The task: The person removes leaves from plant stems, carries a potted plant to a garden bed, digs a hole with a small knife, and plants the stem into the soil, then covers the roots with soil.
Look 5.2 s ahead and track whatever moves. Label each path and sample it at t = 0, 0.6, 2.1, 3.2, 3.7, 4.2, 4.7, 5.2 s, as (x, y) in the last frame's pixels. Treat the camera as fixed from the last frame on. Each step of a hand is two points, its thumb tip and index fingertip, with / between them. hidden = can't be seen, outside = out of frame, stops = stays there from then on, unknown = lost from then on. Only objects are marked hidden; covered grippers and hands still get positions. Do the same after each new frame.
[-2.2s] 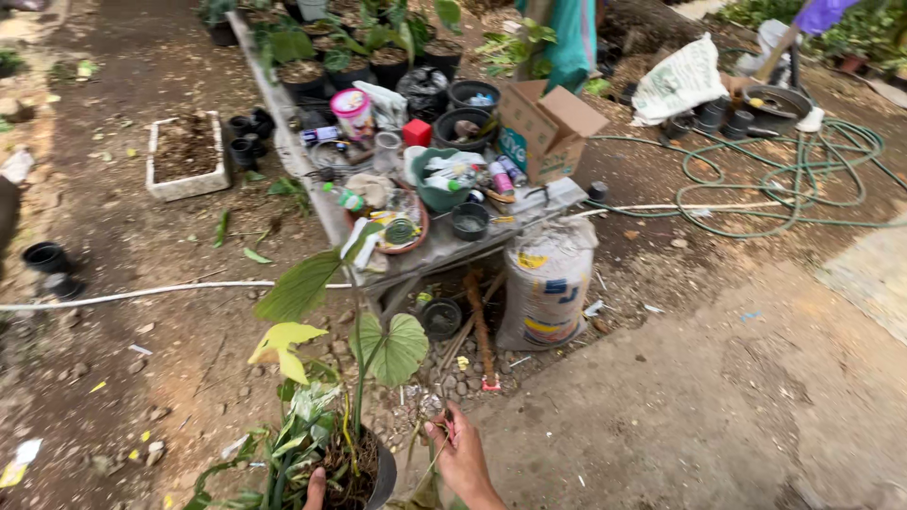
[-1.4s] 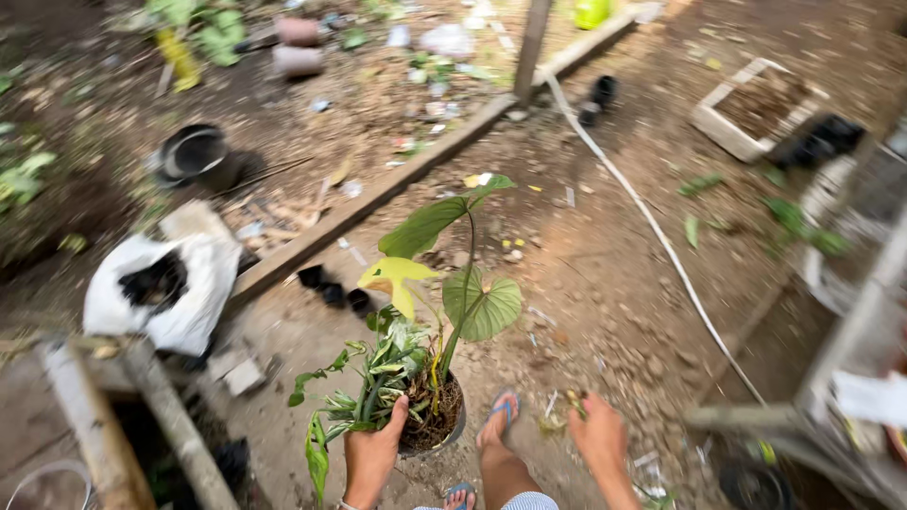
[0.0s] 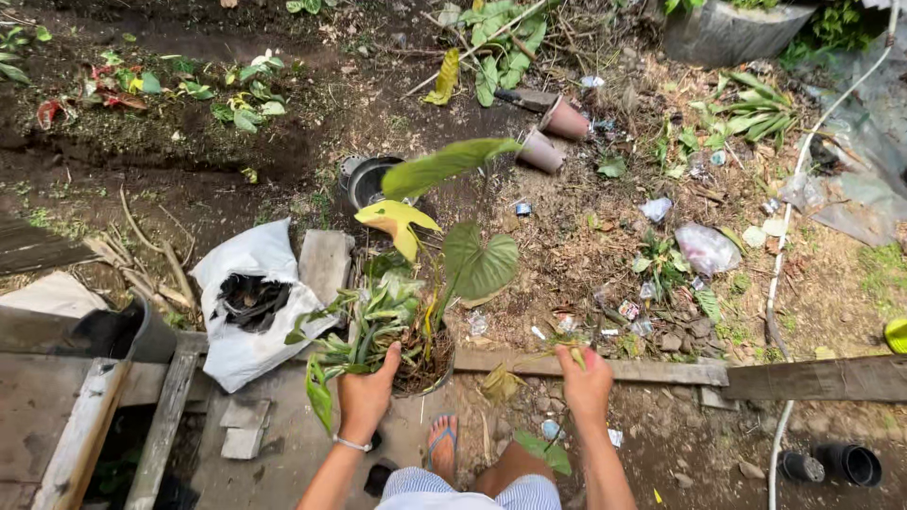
black pot with leafy plants: (405, 340) (408, 192) outside outside outside outside outside outside
plant cutting with leaf and roots: (550, 380) (601, 218) outside outside outside outside outside outside
small pink-handled knife: (580, 354) (632, 214) outside outside outside outside outside outside
left hand: (395, 348)/(386, 350) (399, 201)/(389, 215) outside/(317, 2) outside outside outside outside outside
right hand: (562, 351)/(567, 350) (612, 207)/(618, 218) outside outside outside outside outside outside

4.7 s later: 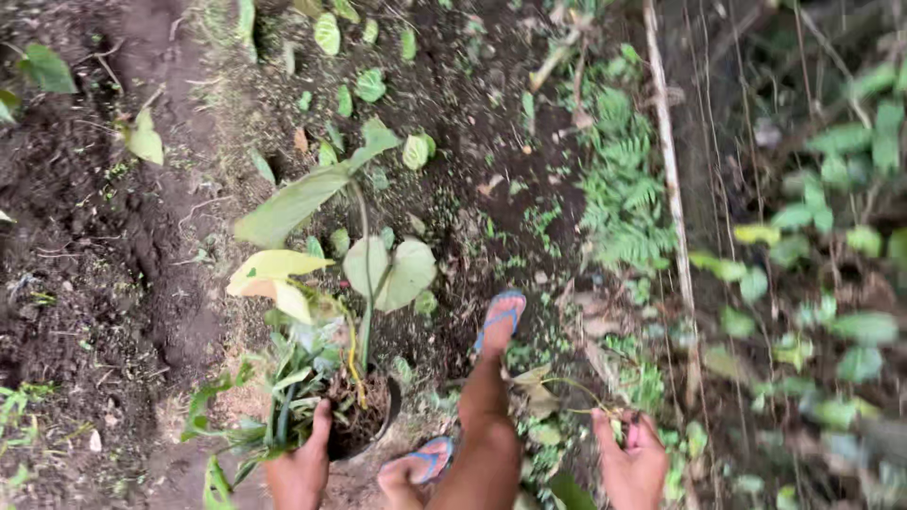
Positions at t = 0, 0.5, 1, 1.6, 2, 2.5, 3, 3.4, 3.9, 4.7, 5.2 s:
black pot with leafy plants: (343, 397) (353, 260) (398, 38) outside outside outside outside outside stops
plant cutting with leaf and roots: (584, 405) (549, 124) outside outside outside outside outside outside outside outside outside
small pink-handled knife: (632, 431) (583, 128) outside outside outside outside outside outside outside outside outside
left hand: (325, 407)/(301, 403) (356, 311)/(322, 337) (394, 97)/(359, 123) outside outside outside outside outside outside outside outside
right hand: (602, 410)/(612, 411) (559, 128)/(563, 134) outside outside outside outside outside outside outside outside outside

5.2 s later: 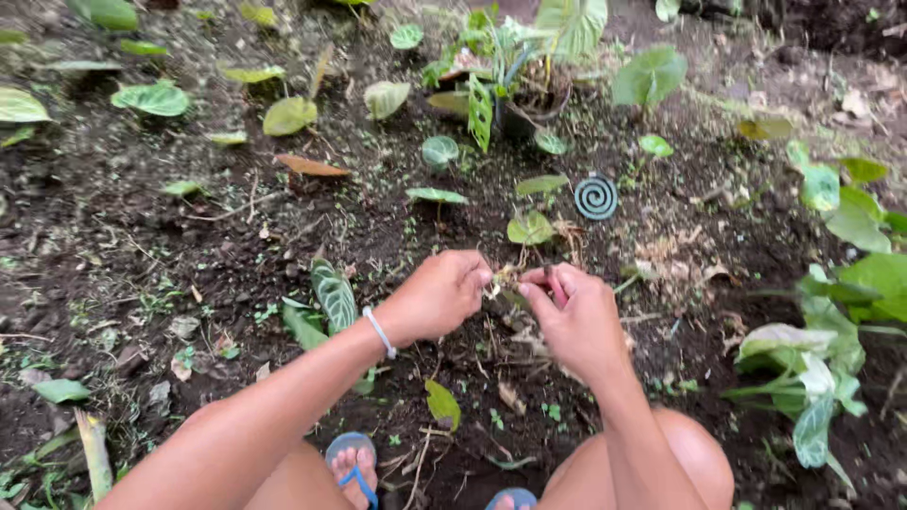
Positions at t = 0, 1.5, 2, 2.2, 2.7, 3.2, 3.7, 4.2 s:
plant cutting with leaf and roots: (505, 280) (484, 231) (463, 167) (526, 183) (524, 253) (596, 349) (581, 404) (600, 378)
small pink-handled knife: (556, 286) (601, 302) (533, 371) (556, 402) (614, 430) (627, 403) (595, 377) (590, 366)
left hand: (487, 275)/(481, 288) (482, 239)/(480, 225) (467, 176)/(462, 186) (515, 204)/(523, 194) (522, 277)/(525, 255) (585, 377)/(592, 342) (584, 434)/(576, 390) (605, 360)/(605, 342)
right hand: (527, 288)/(533, 285) (561, 305)/(581, 281) (542, 386)/(553, 416) (558, 435)/(571, 454) (620, 447)/(637, 459) (631, 406)/(636, 425) (596, 385)/(594, 401) (593, 386)/(587, 391)

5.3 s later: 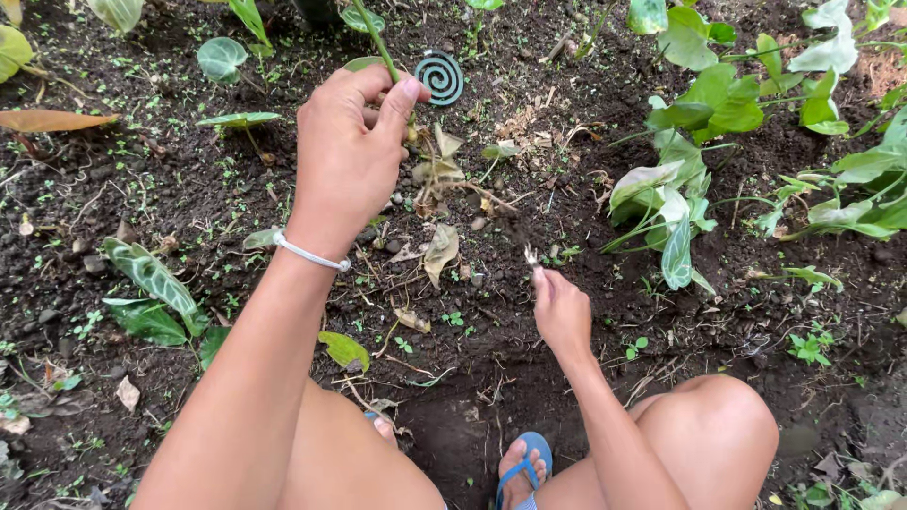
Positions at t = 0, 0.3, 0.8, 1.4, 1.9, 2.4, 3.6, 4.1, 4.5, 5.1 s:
plant cutting with leaf and roots: (397, 82) (401, 99) (418, 113) (430, 121) (430, 141) (449, 107) (471, 102) (457, 132) (466, 130) (482, 129)
small pink-handled knife: (536, 269) (524, 277) (539, 260) (526, 251) (515, 255) (540, 275) (532, 241) (524, 241) (529, 266) (528, 243)
left hand: (414, 87)/(413, 100) (419, 112)/(413, 109) (430, 130)/(427, 125) (440, 143)/(438, 137) (439, 165)/(435, 157) (467, 169)/(462, 159) (480, 168)/(470, 161) (455, 172)/(448, 167) (459, 177)/(453, 171) (471, 178)/(464, 172)
right hand: (541, 278)/(540, 278) (526, 276)/(528, 287) (540, 263)/(541, 276) (529, 258)/(529, 259) (514, 252)/(518, 266) (539, 269)/(545, 276) (531, 243)/(532, 250) (523, 238)/(526, 247) (528, 260)/(529, 268) (534, 257)/(534, 262)

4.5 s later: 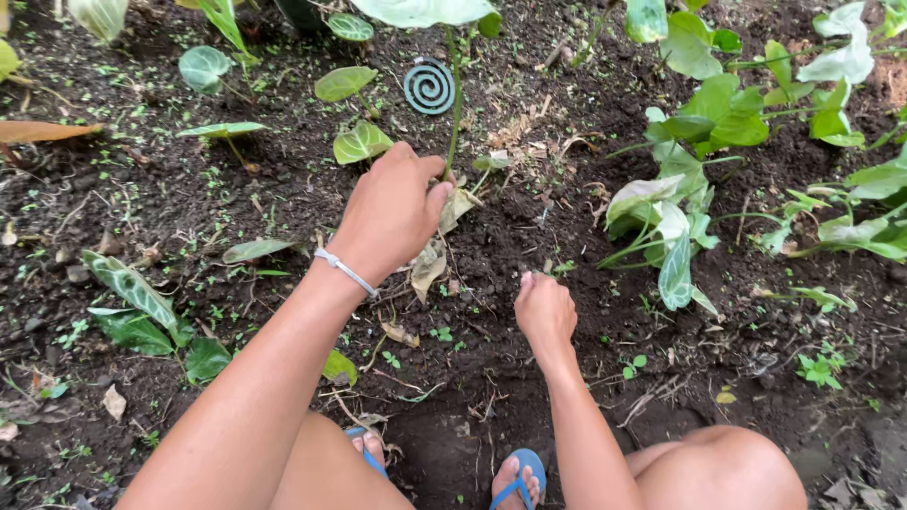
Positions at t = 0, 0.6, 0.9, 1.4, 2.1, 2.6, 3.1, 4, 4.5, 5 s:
plant cutting with leaf and roots: (453, 142) (470, 142) (455, 147) (446, 150) (468, 147) (464, 170) (456, 188) (464, 171) (456, 168) (476, 161)
small pink-handled knife: (526, 278) (524, 257) (515, 293) (537, 296) (534, 284) (510, 251) (501, 272) (514, 243) (521, 282) (506, 257)
left hand: (447, 190)/(441, 183) (458, 192)/(452, 185) (450, 190)/(446, 183) (441, 194)/(437, 184) (461, 192)/(451, 185) (463, 215)/(455, 211) (454, 225)/(446, 223) (450, 216)/(437, 218) (447, 215)/(437, 215) (470, 208)/(460, 207)
right hand: (525, 271)/(526, 279) (530, 269)/(530, 274) (519, 290)/(519, 303) (538, 286)/(540, 297) (537, 281)/(541, 301) (514, 244)/(517, 250) (500, 275)/(504, 281) (516, 242)/(519, 253) (524, 280)/(524, 289) (506, 260)/(508, 267)

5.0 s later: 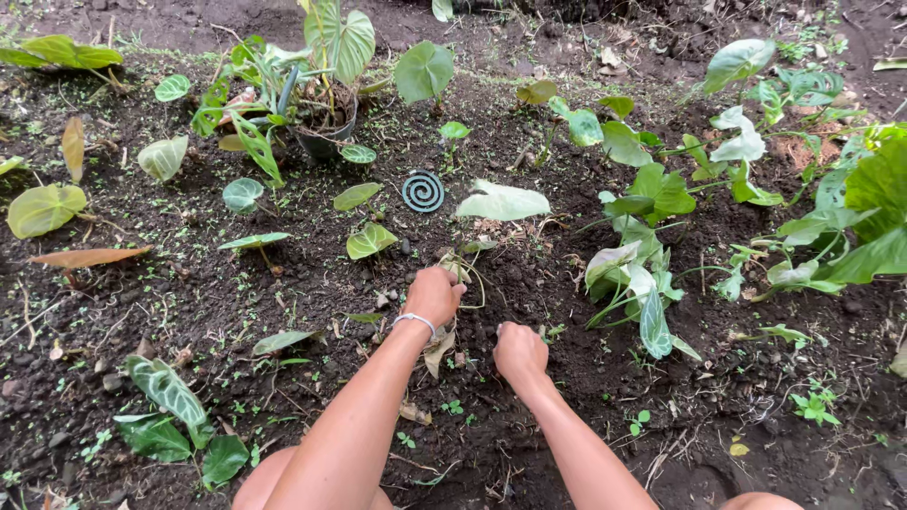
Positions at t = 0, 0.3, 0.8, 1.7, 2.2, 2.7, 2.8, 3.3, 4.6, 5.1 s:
plant cutting with leaf and roots: (465, 248) (472, 241) (492, 230) (495, 203) (456, 201) (470, 197) (468, 200) (472, 195) (513, 257) (491, 293)
small pink-handled knife: (502, 329) (535, 327) (553, 286) (537, 239) stops
left hand: (464, 289)/(455, 288) (476, 279)/(470, 278) (491, 262)/(485, 260) (511, 254)/(509, 251) (474, 233)/(474, 228) (487, 240)/(487, 235) (485, 240)/(484, 235) (490, 232)/(485, 227) (517, 293)/(516, 286) (490, 331)/(488, 327)
right hand: (502, 333)/(505, 340) (541, 320)/(549, 329) (562, 301)/(568, 303) (485, 335)/(493, 334) (485, 297)/(493, 285) (487, 281)/(494, 268) (486, 279)/(491, 270) (484, 314)/(488, 326) (472, 340)/(482, 333) (472, 381)/(534, 361)

